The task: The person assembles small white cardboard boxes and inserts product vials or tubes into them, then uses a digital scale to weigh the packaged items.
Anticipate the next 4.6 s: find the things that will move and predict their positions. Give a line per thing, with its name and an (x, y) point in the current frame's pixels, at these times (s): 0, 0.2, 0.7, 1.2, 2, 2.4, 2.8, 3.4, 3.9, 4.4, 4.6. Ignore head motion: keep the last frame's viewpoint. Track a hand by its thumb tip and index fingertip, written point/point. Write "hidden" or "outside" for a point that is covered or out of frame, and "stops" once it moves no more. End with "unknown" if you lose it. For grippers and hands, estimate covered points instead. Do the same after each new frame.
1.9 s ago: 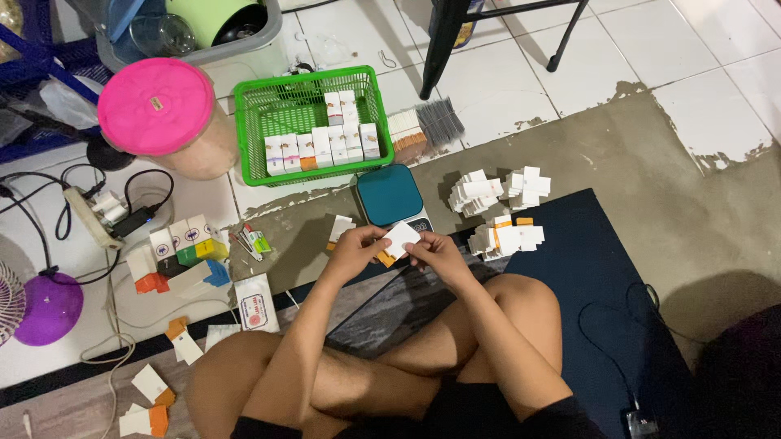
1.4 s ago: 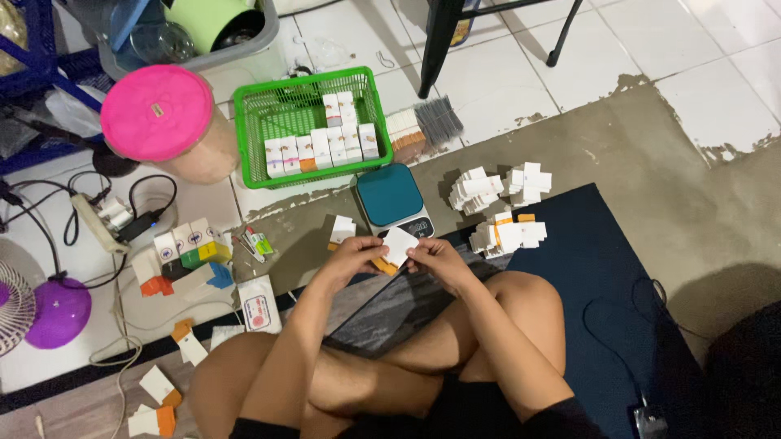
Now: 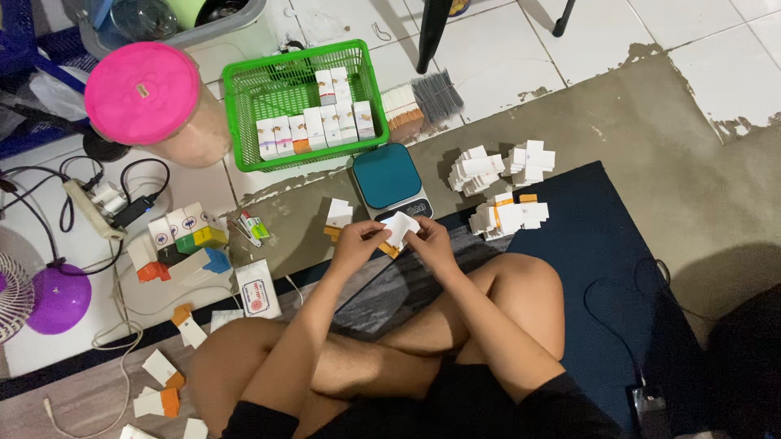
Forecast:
flat white box blank with orange flap: (399, 232) (399, 231) (411, 227) (405, 173) (397, 183) (397, 183) (397, 183) (397, 183) hidden hidden hidden
flat white box blank with orange flap: (394, 232) (392, 231) (358, 206) (349, 199) (361, 197) (371, 203) (384, 211) (405, 164) (393, 172) stops
left hand: (390, 233)/(388, 227) (385, 232)/(383, 226) (352, 210)/(354, 207) (344, 204)/(342, 203) (354, 198)/(353, 195) (362, 202)/(361, 199) (376, 208)/(375, 203) (339, 204)/(334, 207) (347, 217)/(331, 215) (341, 217)/(332, 219) (341, 216)/(332, 220)
right hand: (402, 229)/(400, 226) (404, 229)/(404, 228) (415, 228)/(416, 225) (410, 175)/(414, 176) (451, 159)/(445, 155) (434, 167)/(428, 164) (390, 204)/(388, 196) (416, 165)/(418, 166) (405, 171)/(411, 157) (452, 144)/(449, 139) (450, 160)/(445, 156)

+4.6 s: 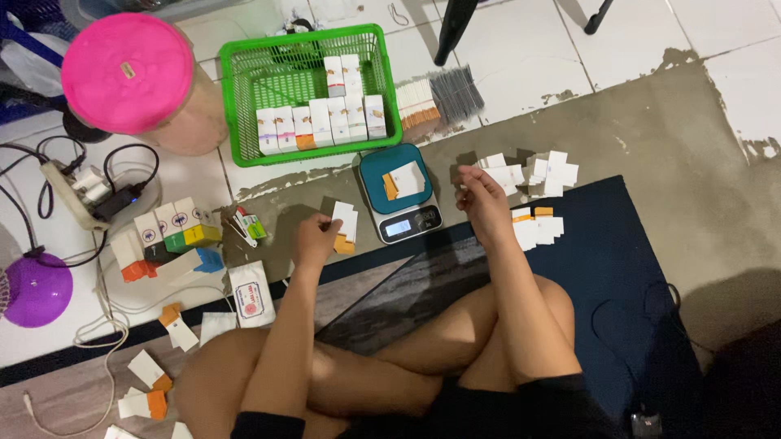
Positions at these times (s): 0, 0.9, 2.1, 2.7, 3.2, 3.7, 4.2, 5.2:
flat white box blank with orange flap: (344, 226) (389, 239) (407, 181) stops
left hand: (341, 222)/(331, 224) (383, 236)/(382, 234) (345, 226)/(335, 227) (341, 225)/(336, 229) (334, 223)/(329, 226) (346, 228)/(333, 231) (343, 225)/(330, 228) (340, 226)/(329, 228)
right hand: (466, 175)/(460, 170) (386, 234)/(386, 223) (428, 177)/(433, 164) (433, 185)/(433, 179) (424, 195)/(422, 188) (432, 197)/(428, 191) (428, 199)/(425, 193) (423, 203)/(420, 194)

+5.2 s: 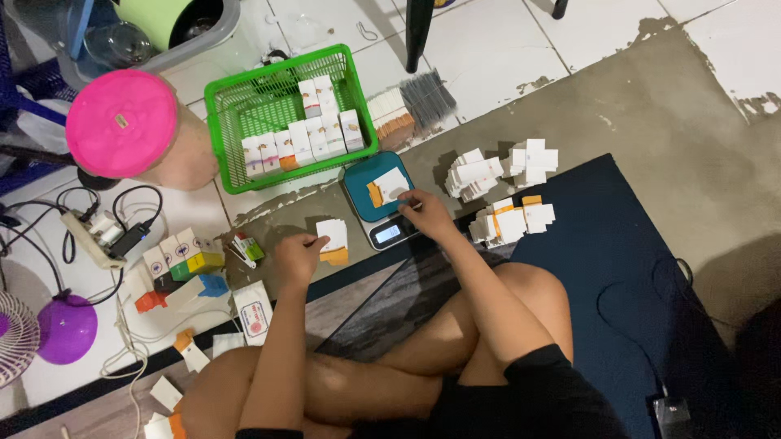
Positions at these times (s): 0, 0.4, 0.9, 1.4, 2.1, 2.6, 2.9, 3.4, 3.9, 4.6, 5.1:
flat white box blank with orange flap: (332, 240) (332, 240) (333, 241) (381, 211) (380, 190) (380, 190) (381, 190) (382, 199) (380, 249) (383, 285) (385, 288)
left hand: (326, 239)/(316, 243) (323, 237)/(318, 242) (327, 243)/(327, 248) (353, 232)/(350, 224) (337, 218)/(336, 214) (337, 220)/(335, 214) (337, 225)/(335, 218) (340, 221)/(338, 216) (375, 265)/(370, 237) (376, 292)/(374, 288) (376, 300)/(374, 293)
right hand: (402, 207)/(400, 199) (400, 209)/(399, 201) (392, 220)/(392, 213) (389, 202)/(389, 200) (417, 168)/(421, 159) (410, 171)/(413, 158) (385, 195)/(384, 167) (392, 220)/(371, 183) (387, 251)/(382, 246) (396, 286)/(395, 278) (399, 291)/(398, 284)

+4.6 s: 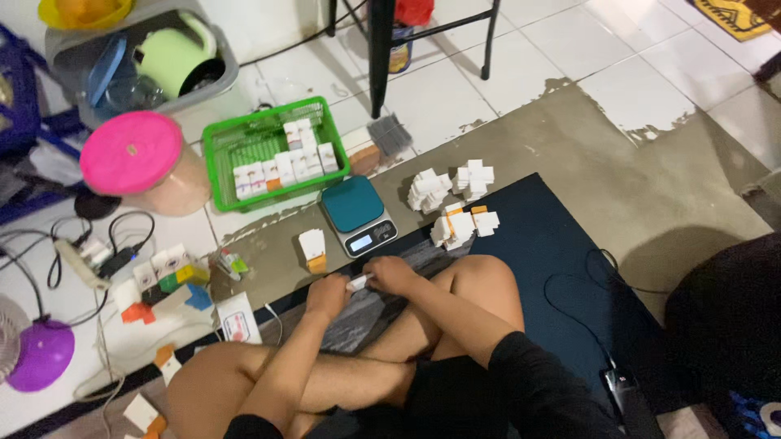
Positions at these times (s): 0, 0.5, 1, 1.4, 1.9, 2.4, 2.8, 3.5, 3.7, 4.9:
flat white box blank with orange flap: (358, 283) (359, 285) (362, 287) (359, 286) (361, 283) (363, 285) (361, 271) (364, 273) (365, 276) (393, 255)
left hand: (351, 286)/(349, 285) (351, 293)/(350, 290) (353, 296)/(353, 287) (350, 294)/(351, 286) (354, 288)/(352, 284) (354, 288)/(354, 286) (350, 278)/(347, 277) (355, 271)/(352, 271) (359, 278)/(357, 276) (373, 264)/(369, 248)
right hand: (369, 281)/(367, 275) (371, 284)/(370, 279) (373, 286)/(372, 282) (371, 287)/(371, 282) (373, 283)/(371, 276) (376, 282)/(372, 278) (374, 272)/(374, 271) (362, 278)/(364, 261) (371, 276)/(372, 271) (408, 257)/(405, 252)

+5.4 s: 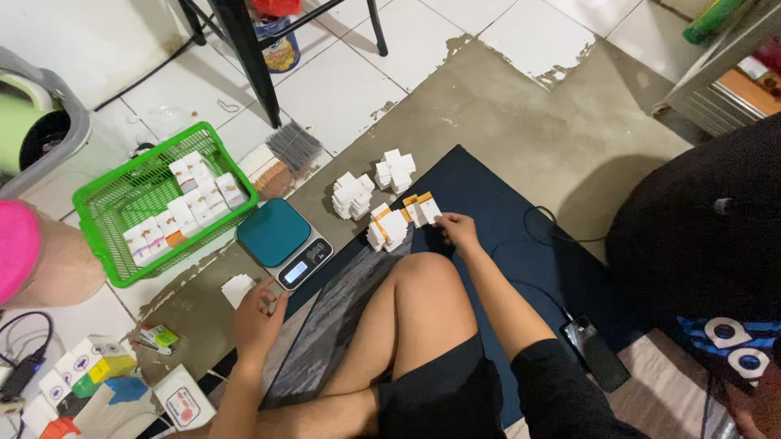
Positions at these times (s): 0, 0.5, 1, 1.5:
left hand: (286, 296)/(273, 283) (282, 293)/(273, 283) (250, 288)/(250, 289) (254, 291)/(229, 302)
right hand: (433, 218)/(437, 216) (425, 218)/(428, 216) (431, 220)/(433, 223) (429, 238)/(424, 230)

